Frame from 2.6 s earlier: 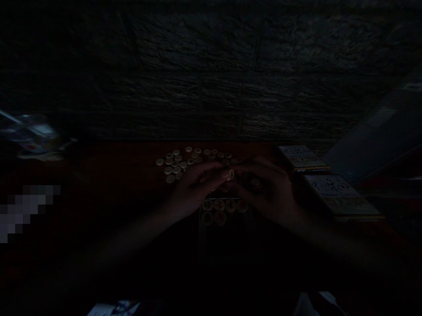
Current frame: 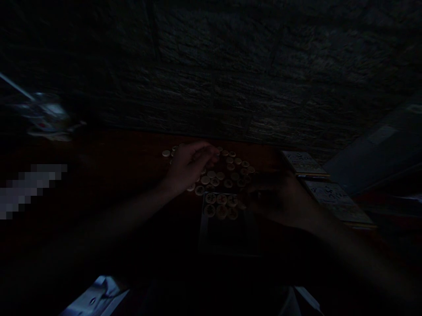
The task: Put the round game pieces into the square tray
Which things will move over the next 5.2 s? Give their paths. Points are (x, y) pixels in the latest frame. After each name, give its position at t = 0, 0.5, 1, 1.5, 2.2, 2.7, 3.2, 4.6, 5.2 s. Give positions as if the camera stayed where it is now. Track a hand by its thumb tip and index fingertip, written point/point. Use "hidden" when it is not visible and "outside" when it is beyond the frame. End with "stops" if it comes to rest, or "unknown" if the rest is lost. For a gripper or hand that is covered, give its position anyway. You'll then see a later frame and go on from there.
round wooden game piece: hidden hidden hidden (194, 161) (229, 163) (234, 168) (237, 171) (236, 170) (239, 172)
left hand: (214, 148)/(219, 154) (183, 137)/(188, 138) (195, 163)/(197, 160) (195, 166)/(199, 159) (234, 171)/(231, 162) (236, 174)/(237, 163) (237, 180)/(240, 169) (240, 177)/(241, 167) (240, 178)/(242, 174)
right hand: (247, 199)/(243, 202) (253, 167)/(248, 167) (254, 166)/(247, 166) (252, 167)/(245, 167) (242, 166)/(236, 170) (238, 171)/(234, 173) (236, 174)/(234, 178) (235, 180)/(235, 174) (237, 173)/(237, 178)

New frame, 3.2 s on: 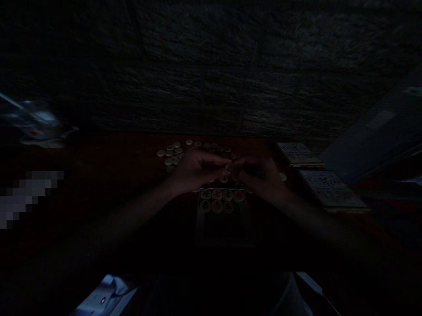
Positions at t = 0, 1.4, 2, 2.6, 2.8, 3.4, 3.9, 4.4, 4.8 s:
right hand: (229, 168)/(228, 173) (227, 174)/(228, 169) (229, 167)/(230, 172) (227, 172)/(228, 164) (226, 173)/(229, 167) (229, 167)/(232, 173) (228, 173)/(229, 170) (226, 172)/(228, 172) (228, 169)/(231, 175)

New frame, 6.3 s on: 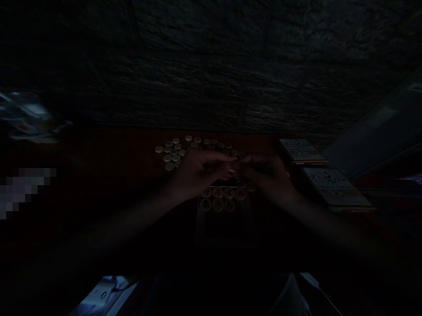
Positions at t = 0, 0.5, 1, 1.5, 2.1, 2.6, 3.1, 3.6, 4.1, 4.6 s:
left hand: (237, 167)/(240, 162) (238, 174)/(239, 162) (236, 163)/(237, 159) (238, 169)/(237, 158) (233, 165)/(233, 158) (233, 164)/(235, 153) (235, 169)/(237, 154) (236, 170)/(242, 154) (236, 172)/(237, 161) (236, 174)/(237, 161)
right hand: (231, 166)/(233, 170) (232, 165)/(232, 170) (230, 173)/(233, 167) (237, 159)/(233, 167) (235, 164)/(233, 163) stops

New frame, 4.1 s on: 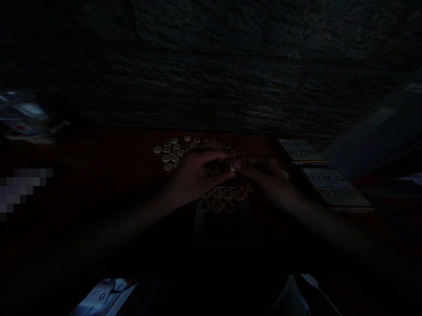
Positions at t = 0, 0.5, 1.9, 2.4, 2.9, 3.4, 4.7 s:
right hand: (231, 165)/(233, 176) (233, 165)/(233, 176) (232, 169)/(230, 171) (231, 170)/(228, 169) (230, 172)/(227, 168) (231, 170)/(229, 166) (231, 173)/(231, 165)

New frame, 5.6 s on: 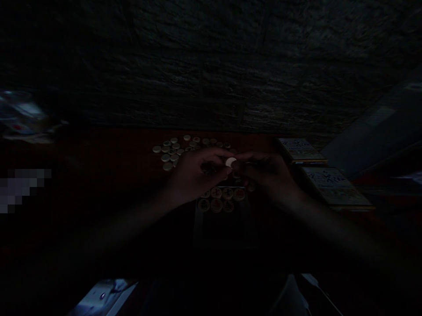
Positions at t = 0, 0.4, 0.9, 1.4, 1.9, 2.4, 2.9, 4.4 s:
right hand: (233, 165)/(231, 161) (231, 169)/(233, 164) (231, 168)/(232, 166) (230, 166)/(228, 168) (229, 170)/(231, 169) (231, 166)/(228, 171) stops

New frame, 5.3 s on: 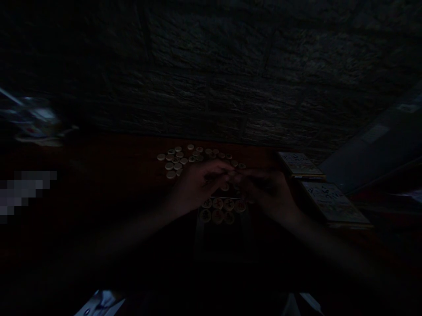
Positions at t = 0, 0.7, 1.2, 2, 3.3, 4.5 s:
round wooden game piece: (233, 175) (232, 178) (235, 196) hidden hidden hidden
left hand: (231, 177)/(236, 171) (234, 179)/(233, 169) (225, 166)/(229, 166) (227, 171)/(232, 172) (160, 84)/(176, 95) (196, 161)/(200, 164)
right hand: (234, 179)/(229, 177) (235, 186)/(230, 174) (241, 206)/(234, 196) (240, 222)/(230, 219) (248, 162)/(242, 160) (240, 159)/(234, 156)

